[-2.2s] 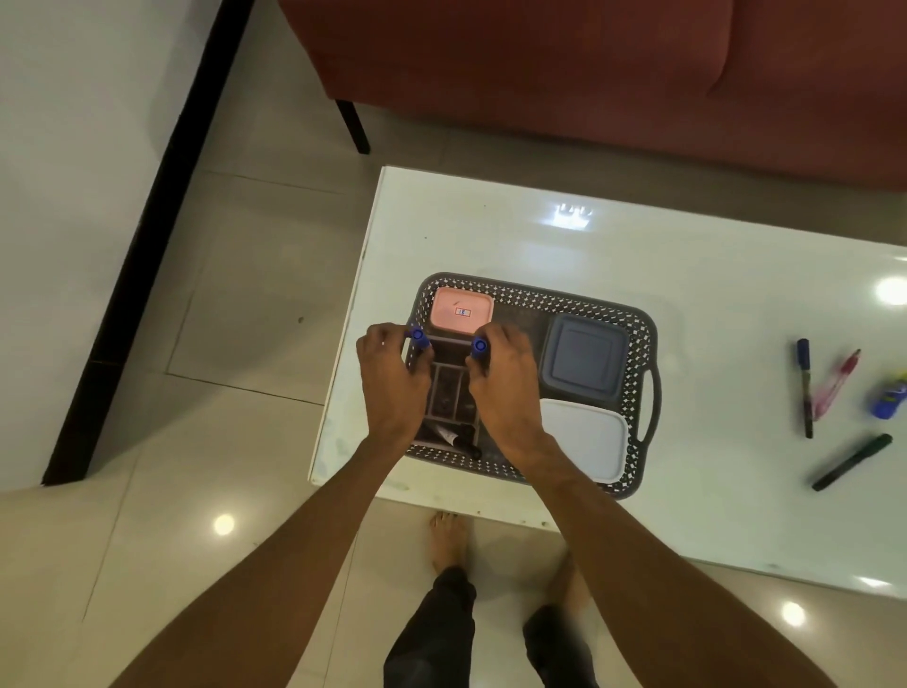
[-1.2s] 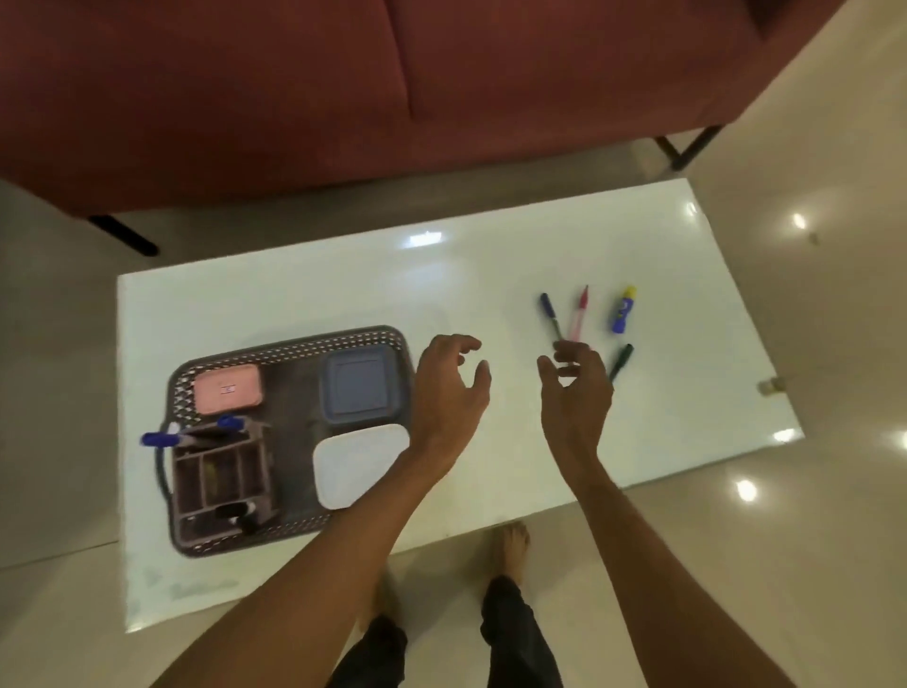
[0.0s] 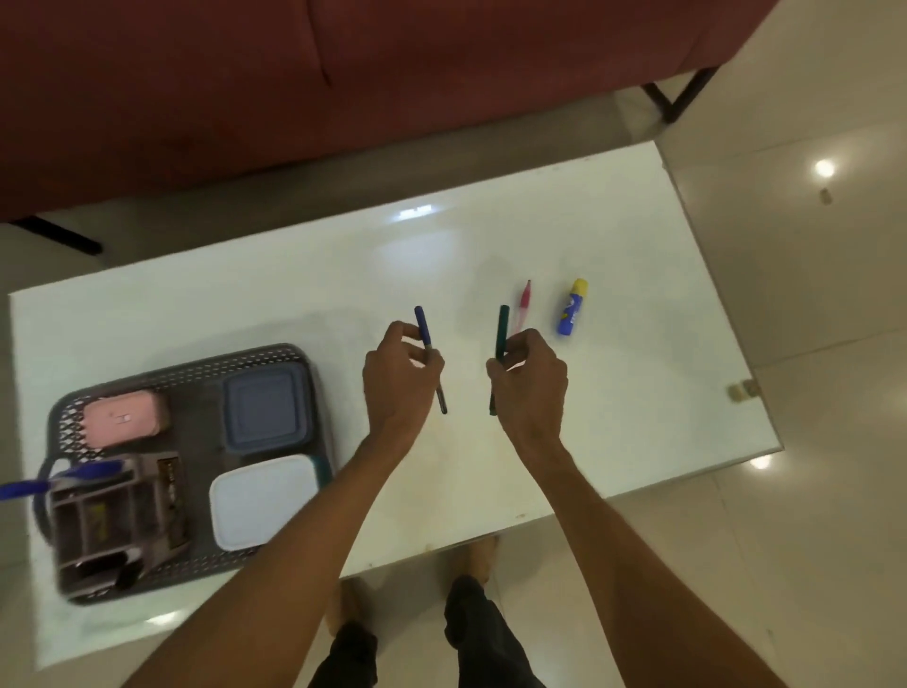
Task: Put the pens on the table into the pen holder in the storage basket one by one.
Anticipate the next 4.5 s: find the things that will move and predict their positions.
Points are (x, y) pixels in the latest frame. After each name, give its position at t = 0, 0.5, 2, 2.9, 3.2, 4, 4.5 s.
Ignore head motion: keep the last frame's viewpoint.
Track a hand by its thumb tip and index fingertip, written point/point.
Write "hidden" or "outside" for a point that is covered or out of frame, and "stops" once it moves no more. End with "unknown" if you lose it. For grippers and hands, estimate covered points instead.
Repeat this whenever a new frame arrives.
slim blue pen: (431, 359) (121, 488) (39, 569) stops
dark green pen: (499, 359) (181, 430) (40, 509) stops
pink pen: (523, 305) (523, 305) (523, 305) (523, 305) (523, 305) (463, 311) (59, 483)
blue and yellow glue stick: (572, 306) (572, 306) (572, 306) (572, 306) (572, 306) (526, 314) (201, 424)
left hand: (437, 350)/(425, 340) (108, 484)/(80, 470) (9, 582)/outside (491, 376)/(489, 357) (528, 339)/(519, 321) (470, 331)/(460, 323) (75, 489)/(50, 479)
right hand: (493, 361)/(504, 353) (150, 454)/(149, 438) (54, 533)/(22, 507) (556, 353)/(553, 339) (598, 332)/(602, 322) (519, 323)/(534, 312) (198, 444)/(197, 408)

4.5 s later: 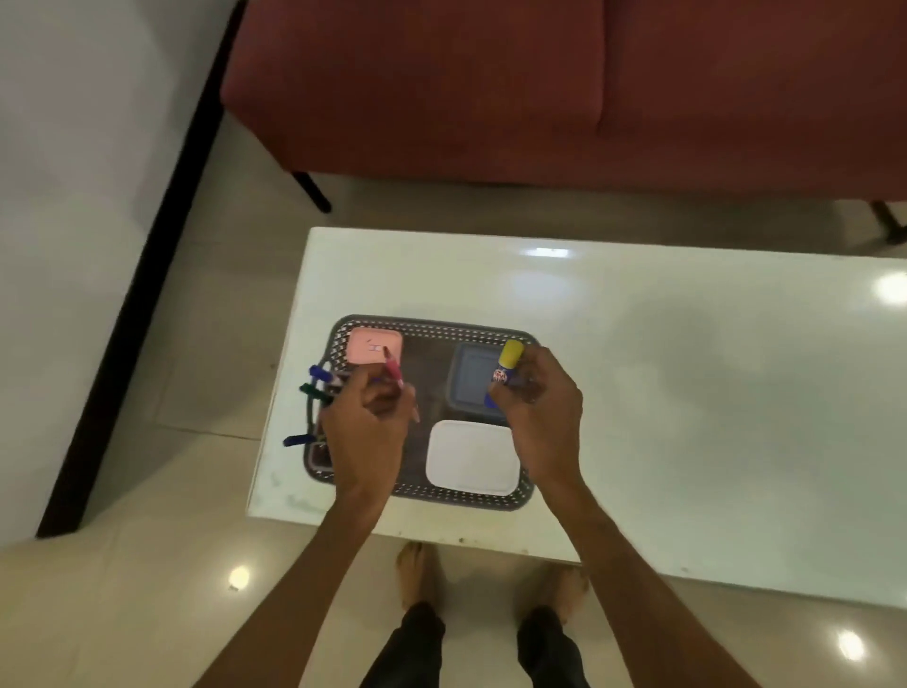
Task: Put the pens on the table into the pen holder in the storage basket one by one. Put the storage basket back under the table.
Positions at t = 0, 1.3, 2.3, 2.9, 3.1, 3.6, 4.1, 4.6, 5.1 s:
gray storage basket: (425, 411) (425, 411) (425, 411) (421, 408) (417, 411) (365, 531) outside (359, 648) (404, 501)
blue-capped marker: (325, 376) (325, 376) (325, 376) (325, 376) (323, 376) (245, 506) (189, 673) (272, 623) hidden
blue-capped marker: (375, 379) (375, 379) (375, 379) (375, 379) (373, 384) (303, 516) outside (315, 639) (369, 492)
slim blue pen: (302, 440) (302, 440) (302, 440) (302, 440) (304, 433) (224, 576) outside (249, 686) (326, 526)
dark green pen: (317, 393) (317, 393) (317, 393) (317, 393) (318, 394) (236, 525) outside (267, 638) (333, 490)
pink pen: (398, 379) (340, 401) (335, 402) (335, 402) (334, 406) (252, 558) outside (277, 665) (349, 512)
blue and yellow glue stick: (503, 373) (375, 409) (363, 418) (363, 418) (361, 421) (289, 574) outside (303, 680) (367, 522)
left hand: (411, 387)/(402, 374) (333, 420)/(320, 404) (296, 420)/(289, 403) (297, 382)/(322, 384) (302, 391)/(335, 399) (219, 528)/(266, 523) outside/(209, 686) (253, 633)/(279, 629) (325, 493)/(345, 495)
right hand: (494, 388)/(506, 360) (362, 423)/(372, 406) (398, 413)/(411, 397) (526, 432)/(524, 422) (533, 440)/(527, 419) (505, 549)/(497, 523) outside/(463, 682) (462, 675)/(461, 649) (483, 512)/(478, 499)

